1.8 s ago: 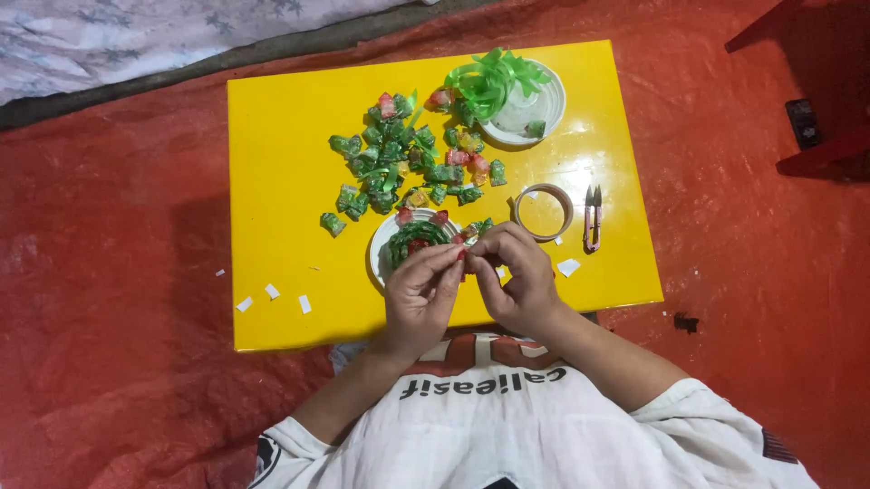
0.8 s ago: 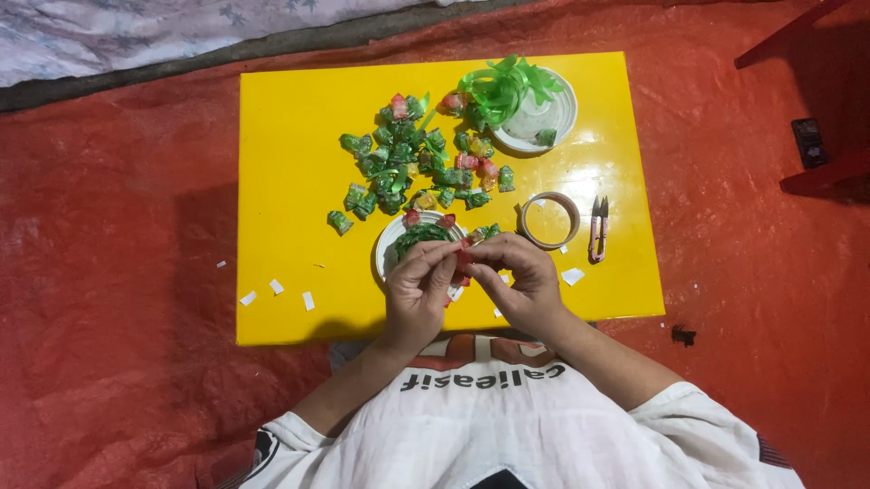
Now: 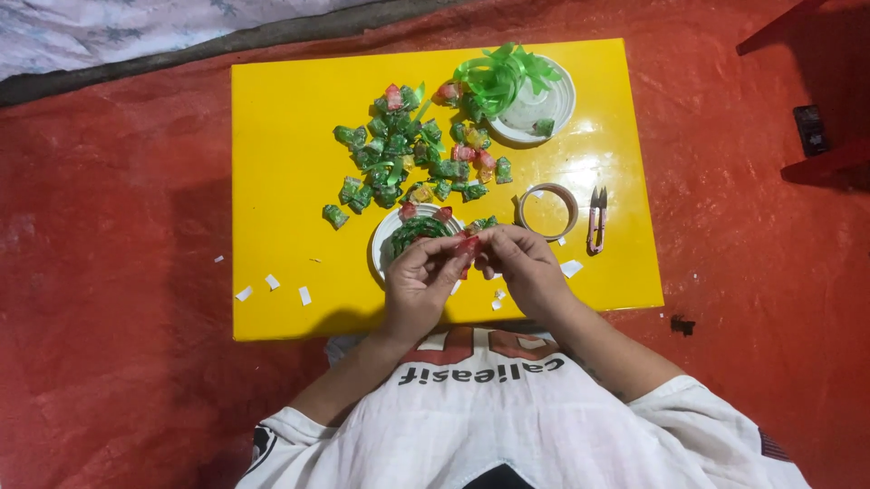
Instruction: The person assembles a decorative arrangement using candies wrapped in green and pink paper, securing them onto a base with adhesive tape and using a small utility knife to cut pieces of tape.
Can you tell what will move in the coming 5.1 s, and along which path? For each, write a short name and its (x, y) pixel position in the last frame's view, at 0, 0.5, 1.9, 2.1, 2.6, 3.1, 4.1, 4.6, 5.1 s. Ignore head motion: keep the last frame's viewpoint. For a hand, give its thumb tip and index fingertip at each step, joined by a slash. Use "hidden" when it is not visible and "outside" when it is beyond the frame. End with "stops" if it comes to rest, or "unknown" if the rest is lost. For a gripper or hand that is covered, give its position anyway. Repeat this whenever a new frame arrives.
pink wrapped candy: (468, 247) (464, 243) (460, 272) (459, 271) (458, 271) (457, 275) (457, 275) (457, 275) hidden
green wrapped candy: (334, 215) (334, 215) (334, 215) (334, 215) (334, 215) (334, 215) (316, 218) (354, 239) (420, 258)
left hand: (467, 264)/(464, 242) (470, 260)/(467, 256) (439, 287)/(439, 281) (440, 289)/(440, 281) (443, 290)/(442, 283) (443, 291)/(441, 283) (336, 219)/(327, 198) (387, 249)/(370, 243) (423, 268)/(430, 257)
right hand: (497, 235)/(474, 243) (486, 234)/(476, 235) (474, 278)/(468, 283) (474, 276)/(466, 281) (474, 274)/(466, 276) (501, 272)/(496, 259) (521, 262)/(521, 248) (489, 264)/(487, 252) (445, 281)/(440, 271)

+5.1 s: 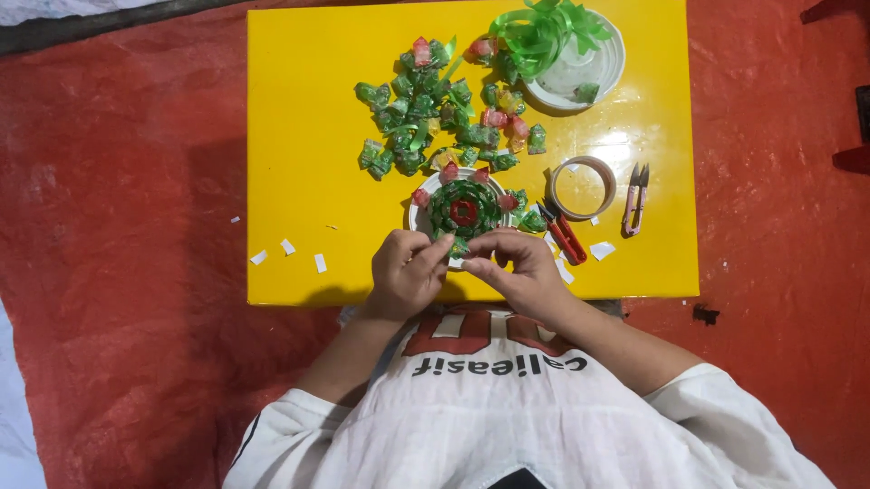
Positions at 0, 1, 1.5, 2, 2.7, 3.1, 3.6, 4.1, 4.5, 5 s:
green wrapped candy: (458, 247) (475, 248) (478, 252) (478, 247) (475, 249) (471, 250) (466, 244) (465, 241) (473, 253) (473, 251)
left hand: (446, 248)/(455, 238) (470, 259)/(472, 238) (474, 265)/(475, 250) (473, 263)/(476, 248) (470, 258)/(472, 249) (465, 257)/(467, 250) (460, 253)/(462, 244) (459, 252)/(464, 241) (464, 255)/(467, 243) (468, 258)/(454, 238)
right hand: (470, 264)/(465, 252) (490, 254)/(482, 240) (490, 247)/(485, 242) (485, 247)/(479, 239) (487, 254)/(479, 240) (486, 249)/(475, 249) (478, 255)/(473, 248) (475, 254)/(470, 243) (484, 241)/(474, 236) (476, 239)/(472, 244)

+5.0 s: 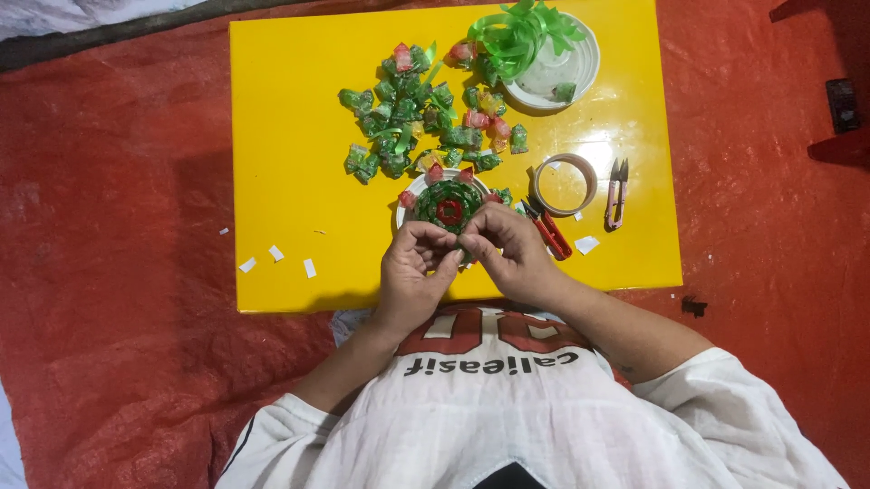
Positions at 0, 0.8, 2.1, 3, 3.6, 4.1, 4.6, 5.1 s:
green wrapped candy: (461, 249) (463, 241) (464, 244) (462, 239) (461, 246) (438, 231) (430, 222) (394, 226)
left hand: (458, 256)/(443, 237) (465, 257)/(459, 240) (469, 256)/(465, 239) (468, 258)/(465, 238) (463, 256)/(463, 250) (433, 233)/(438, 225) (423, 230)/(427, 214) (387, 212)/(394, 211)
right hand: (464, 237)/(460, 242) (472, 232)/(465, 239) (479, 240)/(472, 240) (478, 237)/(468, 239) (472, 241)/(464, 240) (503, 230)/(494, 232) (528, 229)/(520, 228) (526, 233)/(517, 232)

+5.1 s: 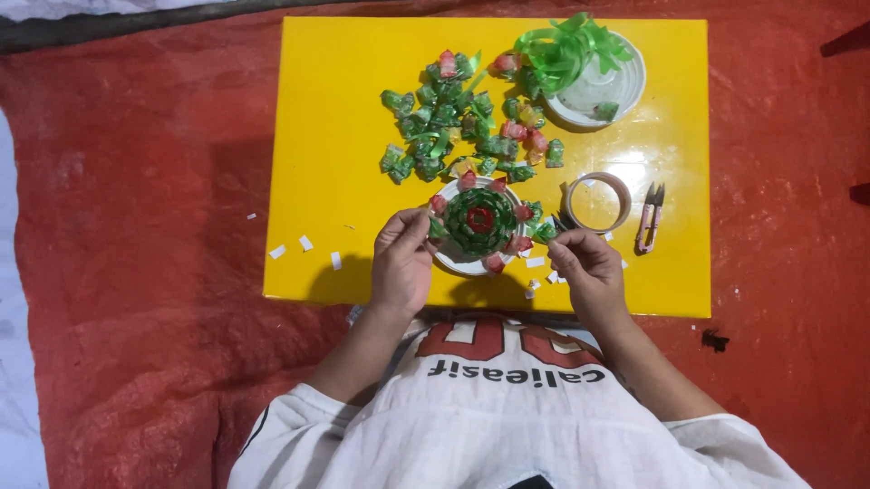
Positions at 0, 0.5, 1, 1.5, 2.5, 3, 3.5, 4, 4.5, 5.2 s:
green wrapped candy: (435, 228) (370, 198) (375, 197) hidden hidden hidden (381, 188) stops
green wrapped candy: (401, 168) (401, 168) (401, 168) (401, 168) (409, 155) (396, 159) (510, 233) (528, 237) (513, 228) (484, 226)
light green wrapped candy: (390, 159) (390, 159) (390, 159) (396, 154) (397, 138) stops
left hand: (423, 214)/(430, 213) (370, 190)/(369, 188) (383, 198)/(378, 186) (414, 175)/(401, 157) (410, 169)/(401, 152) (411, 170)/(392, 161) (505, 251)/(484, 238) (503, 246)/(507, 238) (489, 232)/(491, 222) (462, 220)/(456, 215)
right hand: (558, 247)/(548, 246) (565, 251)/(556, 248) (561, 252)/(553, 248) (553, 256)/(548, 252) (553, 257)/(548, 254) (555, 258)/(548, 256) (519, 242)/(512, 227) (517, 250)/(514, 228) (511, 261)/(513, 228) (521, 265)/(530, 241)

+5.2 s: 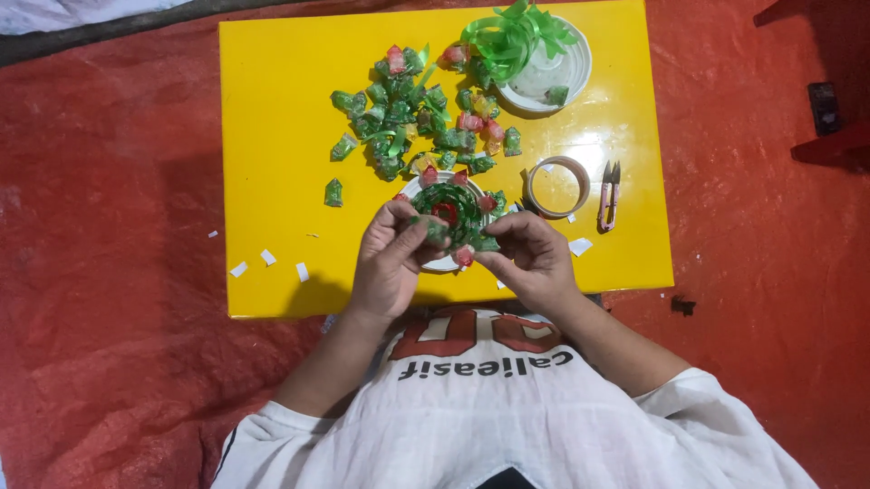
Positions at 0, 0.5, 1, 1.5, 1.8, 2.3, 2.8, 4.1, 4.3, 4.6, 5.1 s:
green wrapped candy: (431, 230) (311, 236) (444, 263) (452, 263) (455, 263) (453, 265) (449, 265) (462, 269) stops
green wrapped candy: (485, 243) (519, 233) hidden hidden hidden hidden hidden (505, 248) (504, 249) (497, 257) (496, 256)
left hand: (418, 221)/(413, 216) (306, 236)/(303, 213) (436, 273)/(436, 256) (446, 268)/(446, 259) (446, 265)/(451, 260) (444, 265)/(452, 259) (445, 260)/(453, 254) (452, 264)/(460, 260) (452, 263)/(462, 258) (453, 262)/(462, 256) (457, 268)/(460, 253)
right hand: (483, 260)/(489, 236) (527, 244)/(520, 215) (463, 252)/(454, 249) (460, 267)/(456, 254) (459, 263)/(453, 258) (465, 264)/(456, 253) (460, 261)/(449, 257) (477, 263)/(470, 261) stops

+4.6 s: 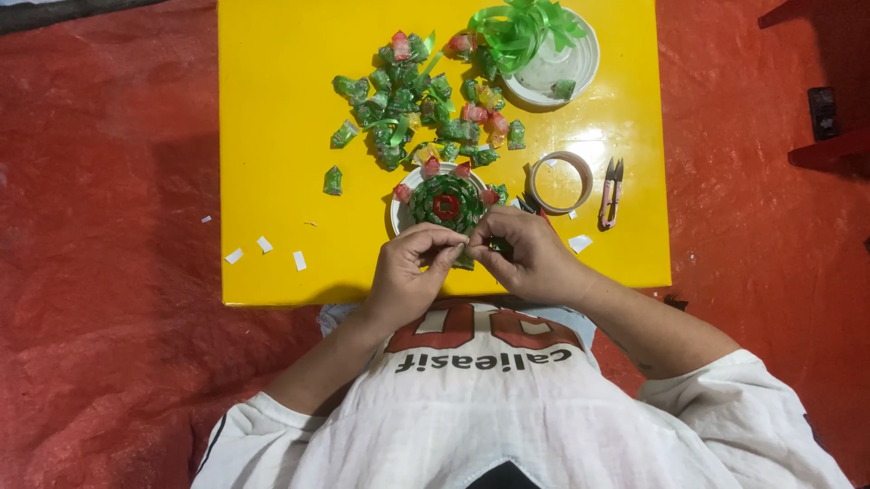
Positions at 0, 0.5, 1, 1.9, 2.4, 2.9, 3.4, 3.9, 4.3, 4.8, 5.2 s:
green wrapped candy: (464, 257) (464, 250) (473, 243) (469, 248) (327, 190) (348, 191) stops
green wrapped candy: (500, 246) (500, 245) hidden hidden (510, 240) (506, 244) (488, 256) (488, 261) (488, 265) (470, 249) (459, 244)
red-handled thread snips: (534, 211) (534, 211) (534, 211) (534, 211) (534, 211) (534, 211) (534, 211) (534, 211) (534, 211) (556, 209) (538, 224)
left hand: (456, 249)/(465, 243) (459, 255)/(463, 241) (471, 252)/(472, 236) (478, 257)/(475, 241) (335, 193)/(333, 182) (333, 195)/(334, 174) (453, 262)/(452, 240) (475, 284)/(486, 262) (483, 270)/(489, 254) (464, 255)/(468, 241) (453, 253)/(458, 234)
right hand: (477, 251)/(473, 251) (476, 247)/(467, 248) (488, 234)/(476, 241) (491, 227)/(479, 243) (536, 214)/(490, 203) (517, 223)/(498, 223) (486, 265)/(482, 229) (481, 272)/(475, 231) (503, 252)/(498, 263) (548, 239)/(555, 222) (553, 256)/(554, 236)

